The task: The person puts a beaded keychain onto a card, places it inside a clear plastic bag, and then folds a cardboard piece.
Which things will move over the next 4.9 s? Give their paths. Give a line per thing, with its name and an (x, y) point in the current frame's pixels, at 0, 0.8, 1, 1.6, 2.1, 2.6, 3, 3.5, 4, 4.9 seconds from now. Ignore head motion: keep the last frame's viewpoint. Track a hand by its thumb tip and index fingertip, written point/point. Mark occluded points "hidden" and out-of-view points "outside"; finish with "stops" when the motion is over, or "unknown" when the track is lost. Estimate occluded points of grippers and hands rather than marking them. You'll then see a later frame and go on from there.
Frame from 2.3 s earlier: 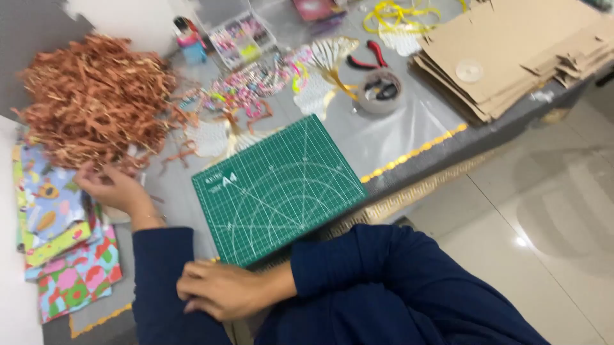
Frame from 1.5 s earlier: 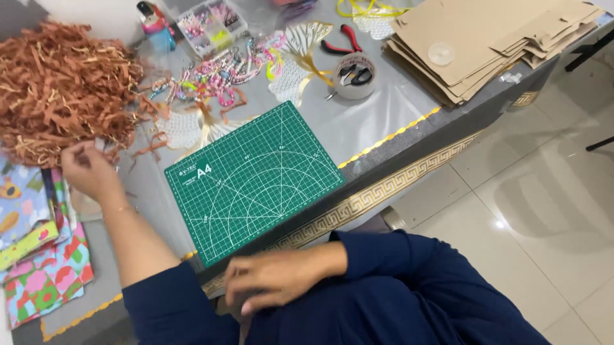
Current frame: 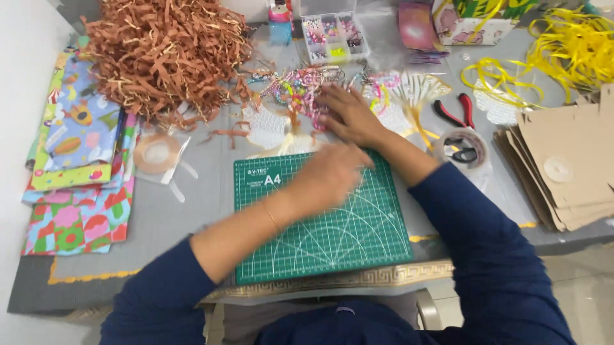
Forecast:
pastel beaded loop strap: hidden (337, 98) (335, 99) (333, 98) (333, 97) (330, 96) (330, 91) (327, 90) (319, 80) (322, 71)
left hand: (363, 174)/(371, 167) (298, 105)/(292, 80) (300, 108)/(301, 92) (300, 112)/(298, 89) (313, 129)/(307, 117) (294, 107)/(291, 94) (311, 128)/(316, 111) (297, 110)/(289, 75) (298, 112)/(303, 102) (302, 104)/(303, 97)
right hand: (321, 118)/(316, 99) (354, 83)/(344, 89) (350, 84)/(332, 89) (346, 89)/(336, 87) (343, 92)/(333, 98) (347, 89)/(335, 99) (349, 88)/(331, 94) (350, 87)/(334, 89) (327, 100)/(327, 99) (322, 101)/(315, 96)

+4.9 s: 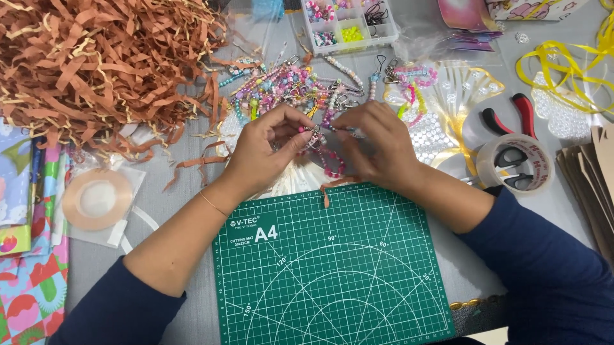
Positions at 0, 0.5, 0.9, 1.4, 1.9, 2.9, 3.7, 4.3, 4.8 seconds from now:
pink beaded keychain with silver clasp: (307, 136) (309, 141) (291, 147) (290, 143) (289, 142) (286, 159) hidden hidden hidden
pink and neon yellow bead strands: (411, 103) (411, 103) (411, 103) (404, 110) (406, 127) (334, 168) (472, 177) (421, 130) (404, 157)
brown paper strip: (339, 182) (339, 182) (339, 182) (339, 182) (339, 182) (339, 182) (394, 167) stops
left hand: (311, 136)/(312, 123) (313, 142)/(319, 129) (319, 146)/(321, 121) (312, 138)/(315, 124) (311, 137)/(313, 124) (329, 148)/(321, 116) (321, 162)/(323, 141) (319, 157)/(320, 133) (316, 157)/(319, 135)
right hand: (341, 132)/(331, 125) (327, 149)/(325, 133) (331, 146)/(326, 147) (402, 82)/(401, 69) (402, 103)/(403, 97) (333, 150)/(328, 132) (505, 130)/(507, 126) (425, 75)/(427, 78) (400, 171)/(395, 160)

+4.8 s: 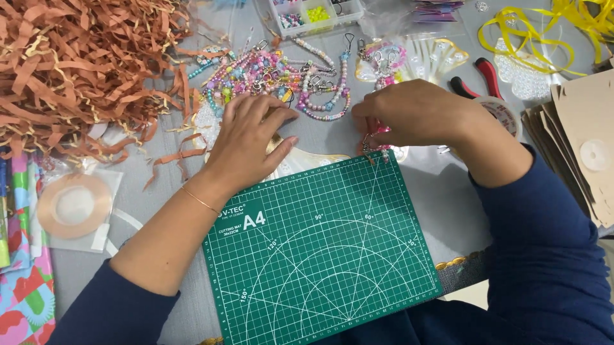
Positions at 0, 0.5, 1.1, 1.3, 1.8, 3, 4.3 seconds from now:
pink gradient keychain card: outside outside outside outside outside outside (317, 232)
pink and neon yellow bead strands: (379, 131) (391, 103) stops
brown paper strip: (369, 144) (346, 112) (329, 107) (329, 107) (315, 106) hidden hidden
left hand: (294, 140)/(295, 119) (296, 139)/(297, 116) (296, 139)/(294, 113) (296, 138)/(293, 106) (297, 132)/(303, 108) outside (287, 191)/(290, 185)
right hand: (376, 145)/(371, 135) (357, 108)/(360, 104) (388, 48)/(394, 39) (386, 28)/(384, 29) (335, 111)/(330, 105) outside (335, 196)/(326, 202)

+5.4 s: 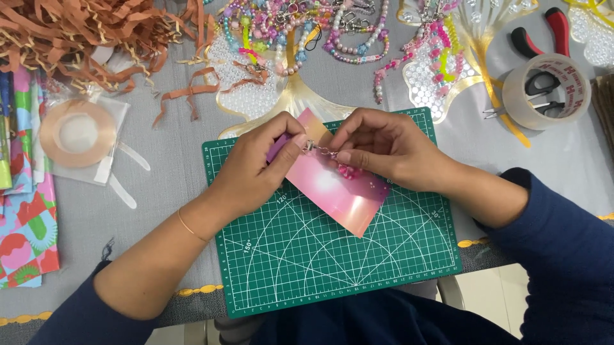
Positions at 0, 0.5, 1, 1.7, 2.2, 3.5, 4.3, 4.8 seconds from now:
pink beaded keychain with silver clasp: (338, 163) (332, 151) (332, 142) (329, 145) (327, 147) (340, 166) (342, 150) (340, 150)
pink gradient keychain card: (331, 179) (329, 171) (350, 175) (358, 194) (359, 200) (347, 211) (334, 180) (329, 178)
left hand: (300, 136)/(304, 149) (291, 127)/(296, 139) (291, 124)/(287, 131) (301, 133)/(290, 134) (304, 135)/(293, 134) (317, 152)/(315, 158) (324, 161)/(325, 165) (319, 160)/(319, 164)
right hand: (339, 156)/(331, 146) (344, 158)/(338, 141) (347, 145)/(357, 124) (347, 135)/(342, 125) (341, 133)/(341, 141) (317, 181)/(328, 161) (326, 157)/(339, 151) (326, 163)/(335, 159)

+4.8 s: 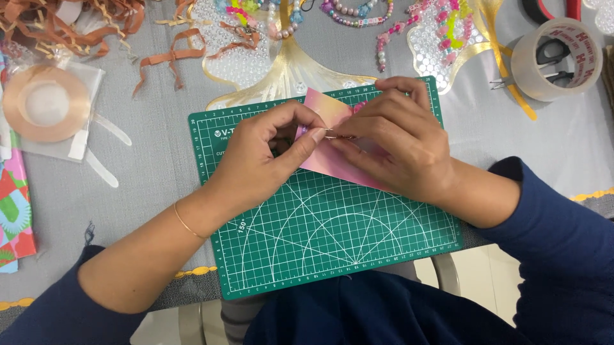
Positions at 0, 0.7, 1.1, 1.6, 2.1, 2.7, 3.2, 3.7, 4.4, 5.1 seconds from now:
pink beaded keychain with silver clasp: (345, 123) (336, 137) (339, 138) (342, 139) (355, 132) (370, 123) (375, 122) (346, 128) (349, 149) (349, 142)
pink gradient keychain card: (341, 149) (344, 151) (344, 150) (342, 151) (341, 145) (343, 129) (347, 125) (353, 118) (363, 114) (344, 114)
left hand: (322, 134)/(322, 139) (326, 139)/(322, 144) (327, 139)/(323, 147) (323, 136)/(323, 145) (324, 147)/(329, 143) (324, 138)/(310, 82) (330, 144)/(315, 94) (330, 141)/(321, 107) (330, 130)/(336, 100) (322, 129)/(308, 70)
right hand: (329, 137)/(340, 132) (329, 134)/(339, 130) (334, 131)/(333, 133) (335, 138)/(327, 134) (333, 134)/(337, 129) (342, 117)/(350, 121) (346, 115)/(354, 120) (344, 124)/(351, 127) (343, 129)/(336, 128) (348, 121)/(346, 113)

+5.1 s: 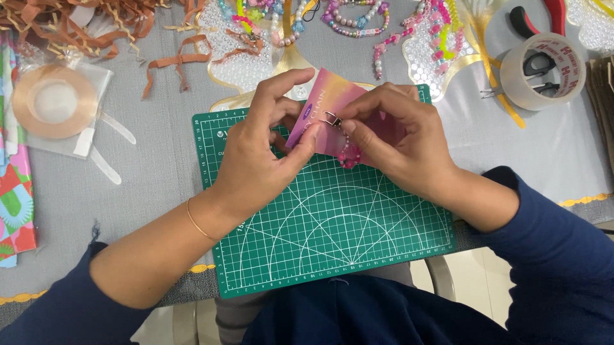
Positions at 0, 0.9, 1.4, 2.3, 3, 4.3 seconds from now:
pink beaded keychain with silver clasp: (345, 144) (326, 145) (320, 136) (326, 140) (323, 133) (332, 131)
pink gradient keychain card: (341, 117) (325, 124) (315, 117) (321, 126) (320, 124) (342, 113)
left hand: (320, 131)/(307, 76) (298, 102)/(296, 62) (287, 93)/(285, 62) (308, 134)/(307, 114) (295, 112)/(293, 58) (327, 153)/(331, 133)
right hand: (344, 124)/(343, 117) (327, 158)/(331, 127) (336, 149)/(336, 149) (351, 133)/(334, 138) (341, 126)/(350, 80) (376, 72)/(359, 93)

